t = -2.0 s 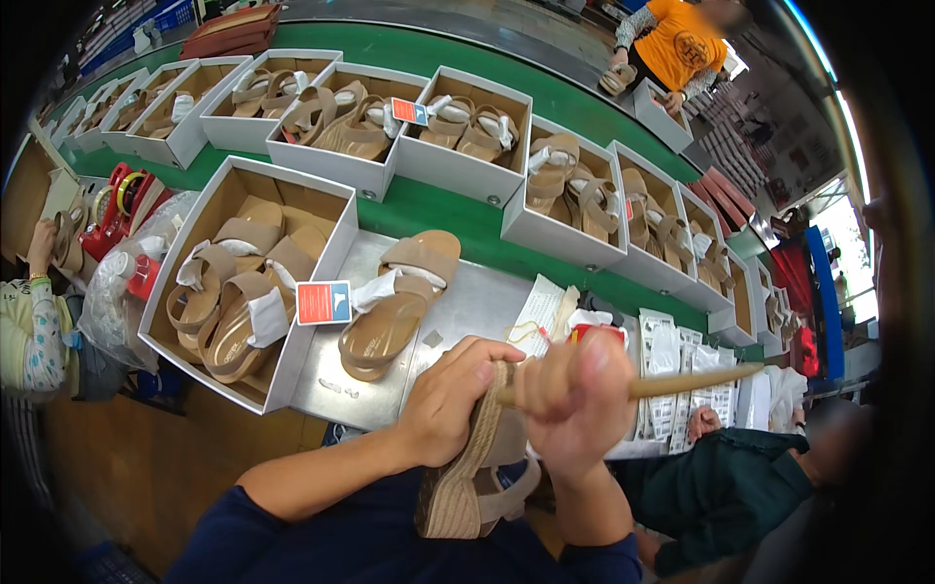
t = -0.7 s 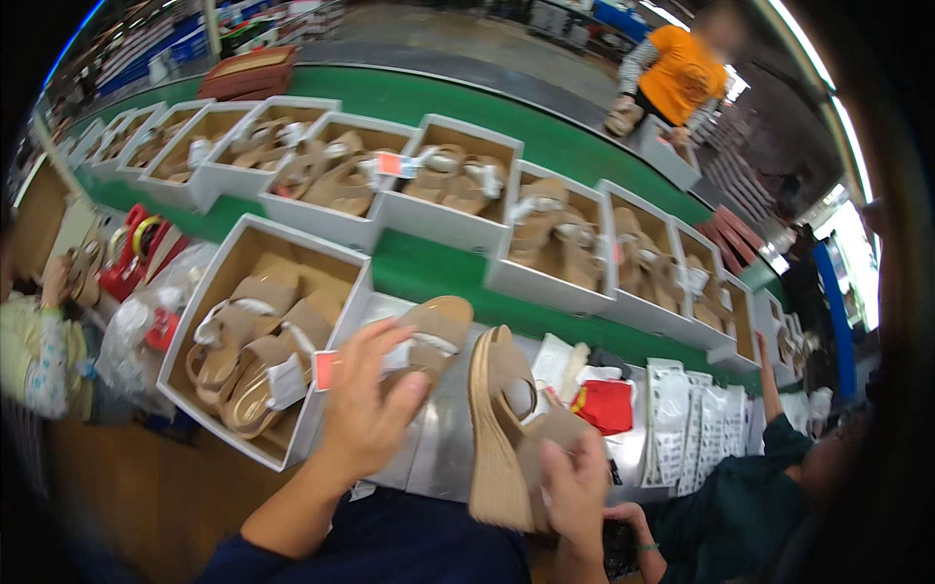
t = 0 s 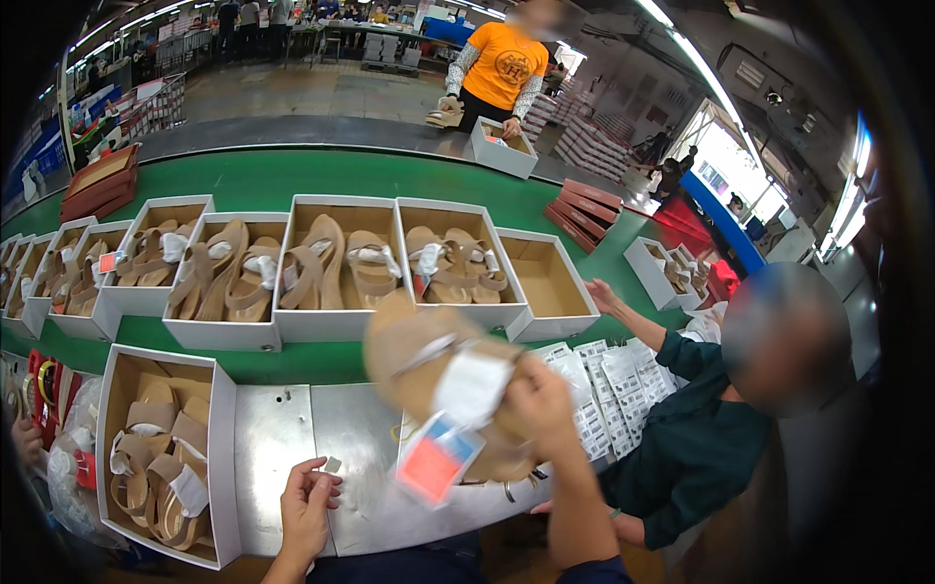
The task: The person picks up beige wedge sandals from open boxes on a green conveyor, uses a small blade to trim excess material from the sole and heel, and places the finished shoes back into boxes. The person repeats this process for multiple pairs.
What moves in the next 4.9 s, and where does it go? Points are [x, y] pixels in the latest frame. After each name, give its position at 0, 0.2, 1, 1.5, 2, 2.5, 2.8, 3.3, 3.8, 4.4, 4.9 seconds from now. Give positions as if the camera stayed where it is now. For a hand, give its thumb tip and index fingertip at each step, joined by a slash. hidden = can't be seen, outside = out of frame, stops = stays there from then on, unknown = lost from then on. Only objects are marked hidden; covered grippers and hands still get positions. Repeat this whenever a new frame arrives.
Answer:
beige wedge sandal with hang tag: [431, 383] [543, 272] [548, 286] stops
beige wedge sandal: [504, 431] [577, 293] [576, 278] stops
beige wedge sandal with hang tag: [430, 266] [430, 266] [451, 254] [363, 393] [317, 465] [310, 459] [311, 463] [318, 455] [329, 469] [287, 474] [320, 470]
beige wedge sandal: [475, 267] [475, 267] [483, 252] [420, 368] [364, 444] [374, 446] [378, 448] [404, 444] [412, 458] [348, 466] [348, 466]
small thread snips: hidden [455, 477] [455, 477] [455, 477] [455, 477] [455, 477] [455, 477] [455, 477] [455, 477] [455, 477] [448, 453]
left hand: [324, 478]/[324, 460] [344, 479]/[337, 468] [358, 488]/[344, 474] [340, 476]/[308, 433] [309, 496]/[272, 454] [349, 468]/[314, 407] [303, 523]/[266, 474] [293, 471]/[318, 456] [297, 480]/[330, 464] [270, 486]/[305, 473] [315, 493]/[349, 475]
right hand: [506, 380]/[502, 376] [592, 274]/[594, 277] [480, 245]/[490, 253] [418, 389]/[440, 406] [357, 472]/[373, 470] [412, 462]/[414, 437] [422, 515]/[418, 468] [431, 465]/[400, 457] [437, 471]/[392, 460] [408, 505]/[401, 482] [439, 472]/[437, 456]

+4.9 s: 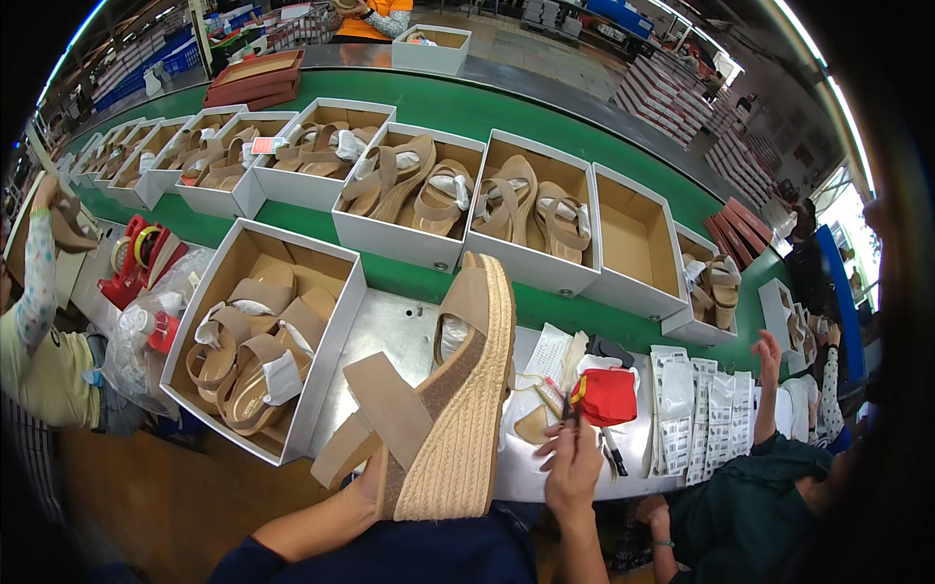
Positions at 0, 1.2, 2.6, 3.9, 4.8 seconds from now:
beige wedge sandal with hang tag: [443, 397] [426, 405] [445, 375] [404, 379] [429, 369]
beige wedge sandal: [488, 399] [488, 399] [578, 412] [565, 415] [505, 485]
small thread snips: [568, 416] [541, 423] hidden hidden [530, 432]
left hand: [431, 420]/[471, 411] [405, 413]/[454, 415] [415, 381]/[417, 337] [376, 379]/[396, 375] [530, 443]/[528, 386]
right hand: [555, 432]/[557, 416] [533, 425]/[548, 410] [595, 429]/[605, 391] [590, 430]/[589, 397] [530, 453]/[543, 429]

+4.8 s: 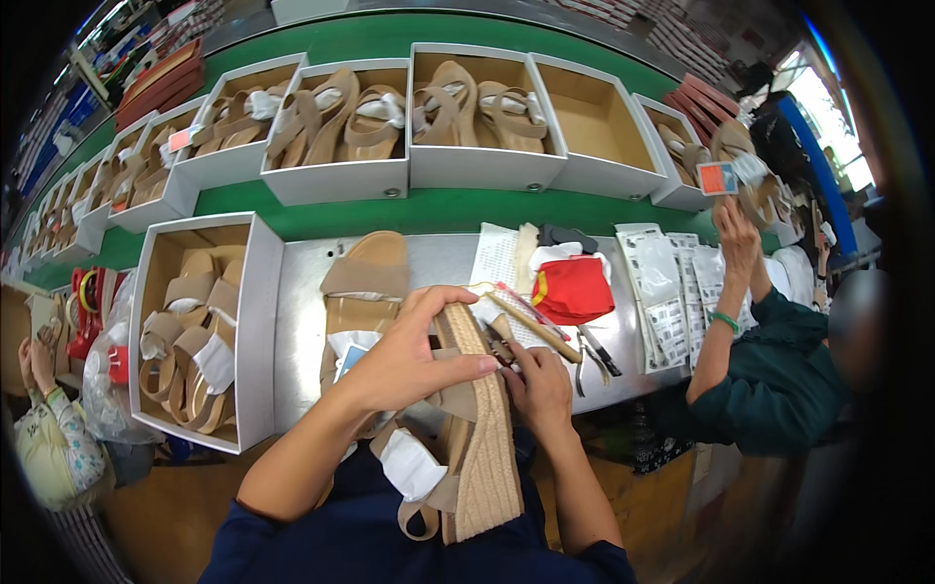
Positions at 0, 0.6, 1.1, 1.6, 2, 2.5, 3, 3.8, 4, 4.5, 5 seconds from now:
beige wedge sandal: [467, 423] [466, 423] [465, 420] [469, 418] [473, 415] [474, 405] [474, 411] [472, 418] [471, 416] [466, 410] [529, 315]
small thread snips: [501, 350] [519, 434] [551, 419] [535, 346] [535, 346] [535, 346] [544, 352] [523, 419] [525, 418] [529, 353] hidden
left hand: [487, 367]/[471, 300] [484, 377]/[471, 301] [484, 374]/[470, 298] [491, 369]/[473, 299] [490, 362]/[472, 298] [482, 343]/[464, 287] [479, 342]/[468, 290] [486, 348]/[468, 297] [486, 347]/[467, 295] [475, 341]/[461, 288] [265, 322]/[270, 295]
right hand: [508, 373]/[515, 343] [509, 450]/[549, 426] [524, 424]/[561, 415] [542, 375]/[556, 345] [566, 356]/[566, 332] [517, 383]/[516, 357] [544, 368]/[552, 349] [512, 436]/[540, 412] [516, 434]/[543, 412] [540, 376]/[548, 342] [530, 354]/[566, 292]

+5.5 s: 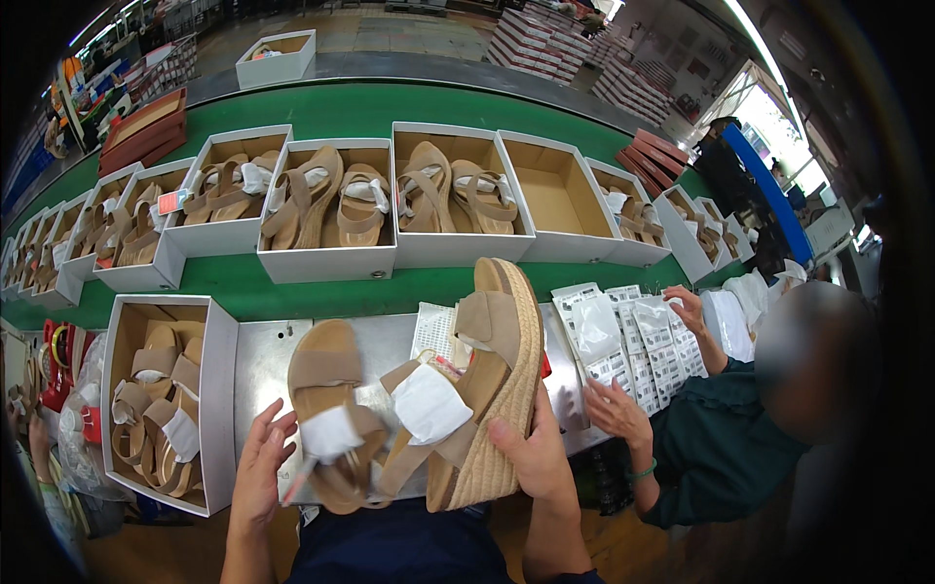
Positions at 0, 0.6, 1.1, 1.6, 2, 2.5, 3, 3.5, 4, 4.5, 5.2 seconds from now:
beige wedge sandal with hang tag: [333, 413] [323, 381] [217, 350] [205, 371] [290, 364] [285, 400] [271, 448] [272, 424] [290, 435] [246, 405] [247, 410]
beige wedge sandal: [482, 387] [554, 382] [557, 337] [486, 317] [413, 329] [437, 389] [422, 438] [419, 400] [415, 403] [396, 424] [337, 405]
left hand: [279, 427]/[281, 402] [326, 386]/[308, 359] [278, 383]/[214, 342] [250, 389]/[209, 335] [279, 392]/[313, 363] [271, 427]/[308, 387] [264, 434]/[343, 461] [295, 458]/[254, 393] [286, 424]/[282, 387] [302, 433]/[236, 370] [284, 438]/[235, 379]
right hand: [486, 423]/[512, 358] [593, 404]/[589, 368] [569, 374]/[601, 350] [538, 371]/[509, 331] [438, 381]/[400, 359] [454, 392]/[382, 390] [433, 433]/[368, 434] [442, 437]/[469, 362] [433, 395]/[422, 386] [394, 435]/[420, 399] [443, 376]/[465, 336]

